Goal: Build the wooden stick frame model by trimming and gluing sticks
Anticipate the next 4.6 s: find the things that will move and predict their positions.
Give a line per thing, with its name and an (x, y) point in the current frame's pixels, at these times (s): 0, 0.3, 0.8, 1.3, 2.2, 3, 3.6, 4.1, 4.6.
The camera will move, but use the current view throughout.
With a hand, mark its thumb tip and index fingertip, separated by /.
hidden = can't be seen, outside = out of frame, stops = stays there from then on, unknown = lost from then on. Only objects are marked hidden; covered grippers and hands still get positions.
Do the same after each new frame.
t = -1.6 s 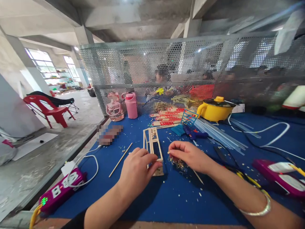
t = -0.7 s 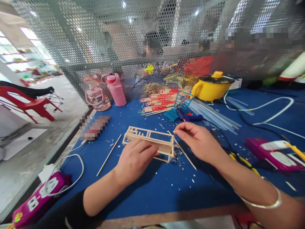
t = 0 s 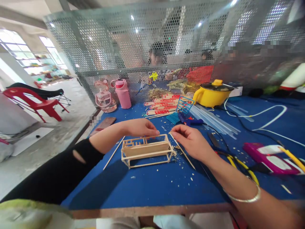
wooden stick frame model: (147, 151) (156, 165) (157, 165) (175, 166) (177, 171) (175, 170) (172, 168) (172, 170) (172, 171)
left hand: (160, 135)/(157, 139) (160, 142)/(166, 140) (155, 139)/(161, 136) (157, 143)/(160, 140) (150, 140)/(151, 139) stops
right hand: (171, 132)/(171, 135) (172, 135)/(171, 137) (162, 142)/(160, 145) (161, 137)/(162, 141) (154, 139)/(156, 142) (170, 125)/(171, 121) (189, 127)/(187, 124) (153, 137)/(152, 138) (152, 139)/(152, 139)

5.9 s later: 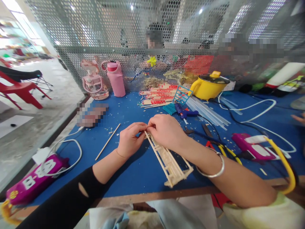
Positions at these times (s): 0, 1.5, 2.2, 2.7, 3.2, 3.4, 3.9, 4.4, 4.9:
wooden stick frame model: (168, 159) (167, 155) (167, 154) stops
blue hot glue gun: (184, 113) (184, 113) (184, 113) (184, 113) (182, 111) (185, 109) (181, 134) (172, 136) (170, 136)
blue-handled cutting pliers: (192, 144) (192, 144) (192, 144) (184, 134) (182, 135) stops
thin wooden stick: (177, 139) (177, 139) (177, 139) (171, 134) (165, 124) stops
left hand: (146, 130)/(148, 130) (133, 111)/(133, 112) unknown
right hand: (150, 126)/(150, 129) (181, 108)/(175, 100) (208, 139)/(210, 139) (191, 141)/(192, 143) (190, 114)/(185, 108) (187, 112)/(184, 110) (185, 137)/(175, 129) (177, 136)/(169, 130) (176, 137)/(167, 130)

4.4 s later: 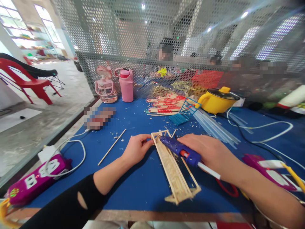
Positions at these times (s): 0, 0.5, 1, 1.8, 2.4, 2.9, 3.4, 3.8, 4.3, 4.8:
wooden stick frame model: (174, 168) (174, 167) (175, 167) (174, 168) (174, 168) (174, 168) (174, 168) (175, 169) (171, 167) (168, 171)
blue hot glue gun: (182, 151) (179, 151) (180, 152) (191, 122) hidden hidden (184, 123) stops
left hand: (154, 140)/(156, 139) (155, 140)/(156, 139) (155, 140)/(156, 139) (143, 135)/(147, 130) (145, 130)/(147, 119) (155, 139)/(154, 124) (148, 144)/(147, 129) (157, 136)/(158, 133) (154, 140)/(157, 137) (155, 144)/(158, 139)
right hand: (186, 151)/(177, 143) (184, 152)/(175, 142) (185, 152)/(176, 143) (196, 127)/(192, 118) (178, 125)/(175, 123) (159, 145)/(156, 145) (171, 142)/(170, 146) (164, 138)/(166, 143) (161, 142)/(161, 146) (163, 140)/(173, 152)

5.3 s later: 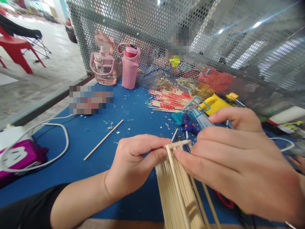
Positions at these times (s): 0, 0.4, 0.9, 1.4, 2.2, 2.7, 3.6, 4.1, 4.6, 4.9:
wooden stick frame model: (181, 190) (181, 190) (180, 190) (165, 190) (170, 187) stops
left hand: (167, 150)/(173, 145) (167, 150)/(174, 147) (166, 148)/(172, 145) (162, 142)/(162, 139) (166, 149)/(173, 117) (166, 146)/(174, 116) (166, 145)/(171, 120) (167, 148)/(174, 115) (168, 146)/(170, 115) (168, 146)/(170, 116)
right hand: (192, 155)/(195, 171) (191, 162)/(193, 176) (186, 149)/(180, 152) (180, 149)/(175, 136) (181, 151)/(175, 148) stops

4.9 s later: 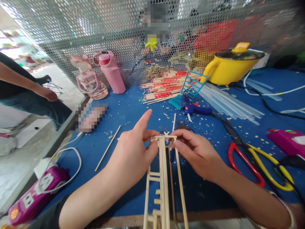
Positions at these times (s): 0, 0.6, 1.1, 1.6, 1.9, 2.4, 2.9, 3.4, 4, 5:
wooden stick frame model: (164, 183) (164, 184) (164, 189) (162, 190) (162, 192) (162, 182) (163, 183) (162, 185) stops
left hand: (156, 140)/(151, 110) (143, 128)/(145, 134) (156, 139)/(160, 148) (151, 134)/(159, 145) (152, 140)/(157, 148) (151, 140)/(155, 146) (152, 139)/(158, 145) (152, 140)/(155, 146) (153, 140)/(155, 146) (150, 135)/(156, 144)
right hand: (173, 141)/(168, 140) (174, 141)/(169, 140) (174, 142)/(169, 140) (176, 139)/(174, 129) (156, 142)/(155, 132) (156, 139)/(154, 137) (156, 138)/(155, 137) (154, 138)/(158, 140) (156, 138)/(157, 140) (167, 127)/(162, 121)

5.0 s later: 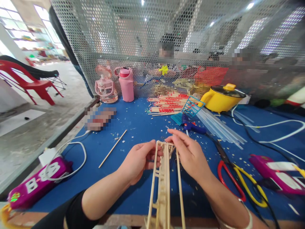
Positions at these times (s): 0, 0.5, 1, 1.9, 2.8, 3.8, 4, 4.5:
wooden stick frame model: (165, 184) (166, 189) (144, 173) (141, 169) stops
left hand: (158, 140)/(162, 149) (154, 145)/(151, 155) (159, 165)/(159, 161) (166, 165)/(170, 151) (172, 161)/(170, 141) (172, 161)/(164, 134) (171, 160)/(166, 134) (169, 160)/(166, 135)
right hand: (173, 136)/(167, 131) (200, 125)/(195, 134) (185, 132)/(183, 134) (173, 147)/(166, 147) (173, 188)/(164, 155) stops

